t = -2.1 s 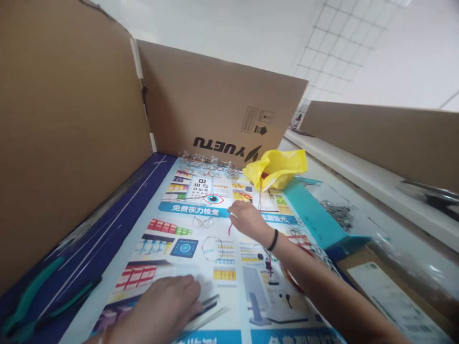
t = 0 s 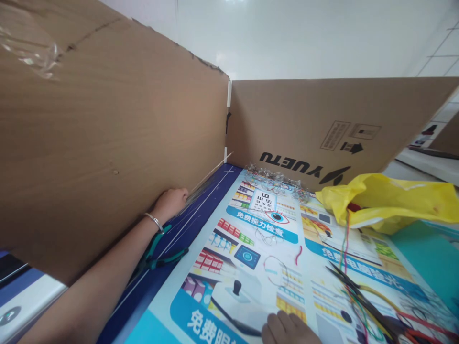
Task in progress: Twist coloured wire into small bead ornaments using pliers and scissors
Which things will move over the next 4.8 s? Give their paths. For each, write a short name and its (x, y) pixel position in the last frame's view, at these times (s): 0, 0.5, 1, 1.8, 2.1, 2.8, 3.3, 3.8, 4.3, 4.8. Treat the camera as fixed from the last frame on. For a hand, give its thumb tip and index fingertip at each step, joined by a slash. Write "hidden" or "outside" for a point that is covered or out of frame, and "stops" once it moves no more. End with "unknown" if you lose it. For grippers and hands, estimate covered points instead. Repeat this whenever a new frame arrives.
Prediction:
bunch of long silver wires: (208, 176) (214, 152) (219, 160) (235, 170) (226, 176) (259, 186) (272, 196) (277, 217) (336, 237) (357, 272)
left hand: (186, 197)/(187, 200) (197, 194)/(199, 196) (217, 210)/(217, 210) (224, 229)/(223, 231) (225, 230)/(224, 231) (253, 272)/(254, 277) (254, 282)/(258, 290) (258, 288)/(264, 295) (260, 297)/(262, 304) (263, 296)/(265, 307)

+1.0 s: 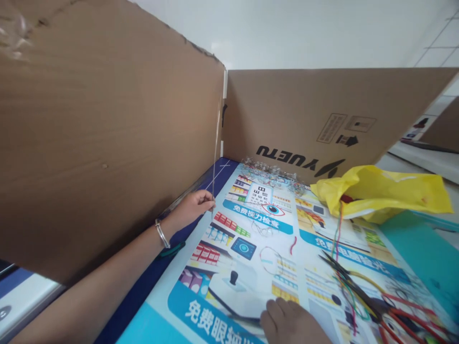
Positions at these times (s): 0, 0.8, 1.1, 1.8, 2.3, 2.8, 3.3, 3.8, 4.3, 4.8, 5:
bunch of long silver wires: (216, 153) (232, 164) (223, 170) (256, 179) (269, 189) (273, 209) (330, 227) (349, 260) (305, 230) (322, 253) (309, 229)
left hand: (214, 203)/(214, 204) (221, 222)/(220, 224) (222, 223)/(222, 224) (249, 263)/(250, 268) (251, 272)/(254, 279) (254, 277)/(260, 284) (256, 286)/(258, 292) (260, 284)/(261, 295) (258, 287)/(259, 299) (259, 289)/(262, 297) (259, 293)/(266, 293)
right hand: (270, 314)/(270, 329) (276, 320)/(275, 329) (276, 313)/(273, 323) (265, 278)/(264, 277) (259, 281)/(255, 283) (260, 284)/(256, 288) (266, 297)/(261, 279) (265, 284)/(263, 285) stops

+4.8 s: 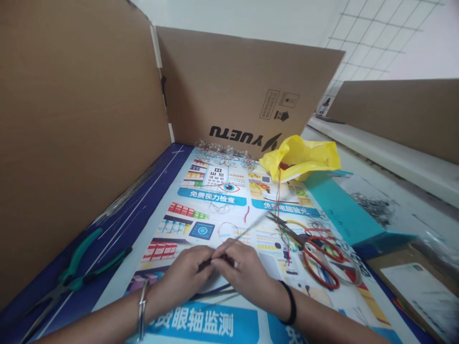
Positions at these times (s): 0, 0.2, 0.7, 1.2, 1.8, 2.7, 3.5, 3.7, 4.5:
red-handled scissors: (313, 252) (313, 252) (313, 252) (313, 252) (313, 252) hidden (329, 281) (298, 334) (283, 340)
bunch of long silver wires: (264, 215) (253, 198) (254, 198) (233, 183) (234, 195) (230, 216) (239, 237) (248, 250) (256, 281)
left hand: (216, 264)/(220, 269) (216, 267)/(223, 265) (217, 266)/(224, 263) (218, 262)/(218, 263) (222, 272)/(221, 275) (213, 250)/(214, 251) (221, 261)/(222, 272) (229, 276)/(227, 289) (238, 307)/(230, 327)
right hand: (216, 261)/(214, 264) (218, 258)/(216, 261) (217, 257)/(217, 264) (217, 256)/(219, 265) (220, 248)/(223, 256) unknown

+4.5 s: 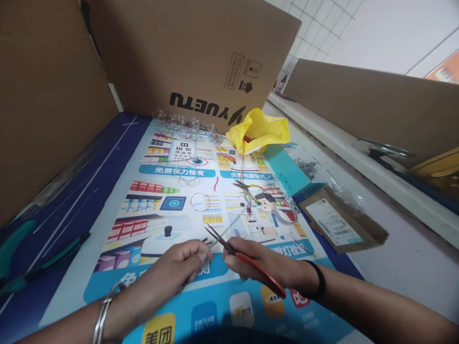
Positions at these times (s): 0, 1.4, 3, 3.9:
red-handled scissors: (245, 259) (243, 260) (242, 250) (280, 220)
bunch of long silver wires: (226, 230) (223, 239) (221, 226) (235, 229)
left hand: (213, 249)/(207, 265) (216, 259)/(208, 270) (206, 243)/(200, 257) (192, 233)/(188, 245)
right hand: (226, 262)/(233, 267) (231, 274)/(233, 276) (234, 270)/(232, 272) (264, 218)/(260, 222)

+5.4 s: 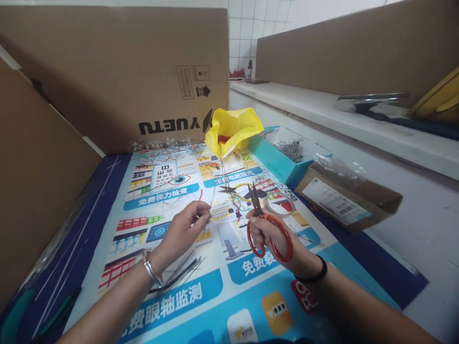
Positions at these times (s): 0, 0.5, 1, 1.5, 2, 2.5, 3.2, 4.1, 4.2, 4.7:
red-handled scissors: (264, 226) (254, 233) (231, 229) (224, 236) (226, 243) (235, 240) stops
bunch of long silver wires: (212, 199) (203, 206) (167, 216) (160, 218) (159, 225) (172, 231) (176, 265) (142, 219) (134, 224) (146, 237)
left hand: (208, 217)/(209, 214) (202, 216)/(206, 221) (178, 225)/(187, 224) (171, 231)/(180, 234) (166, 235)/(175, 234) (172, 246)/(179, 243) (169, 268)/(172, 278) (153, 233)/(161, 234) (153, 233)/(160, 234) (164, 245)/(171, 247)
right hand: (253, 217)/(249, 220) (242, 227)/(239, 229) (217, 229)/(215, 228) (211, 237)/(211, 238) (211, 250)/(211, 246) (235, 242)/(232, 236) stops

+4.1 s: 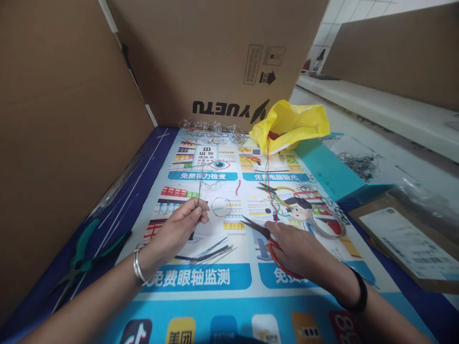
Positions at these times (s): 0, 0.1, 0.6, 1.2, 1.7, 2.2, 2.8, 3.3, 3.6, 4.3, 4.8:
red-handled scissors: (273, 242) (273, 242) (272, 241) (273, 241) (231, 231) (224, 227) (214, 218) (270, 261) (271, 282) (271, 282) (275, 285)
bunch of long silver wires: (199, 192) (192, 194) (195, 209) (194, 204) (211, 226) (218, 198) (216, 196) (232, 222) (237, 257) (237, 263) (238, 269)
left hand: (202, 207)/(207, 211) (202, 208)/(207, 211) (206, 222)/(211, 225) (205, 221)/(211, 226) (218, 262)/(222, 273) (218, 246)/(226, 246) (209, 226)/(204, 237) (217, 252)/(215, 260) (229, 286)/(226, 292) (228, 290)/(226, 296) (233, 291)/(228, 296)
right hand: (274, 241)/(269, 234) (274, 241)/(269, 235) (272, 242)/(270, 236) (274, 240)/(271, 236) (217, 254)/(220, 221) (207, 241)/(214, 218) (207, 227)/(209, 211) (255, 265)/(253, 258) (257, 293)/(256, 280) (258, 292)/(253, 284) (258, 299)/(264, 303)

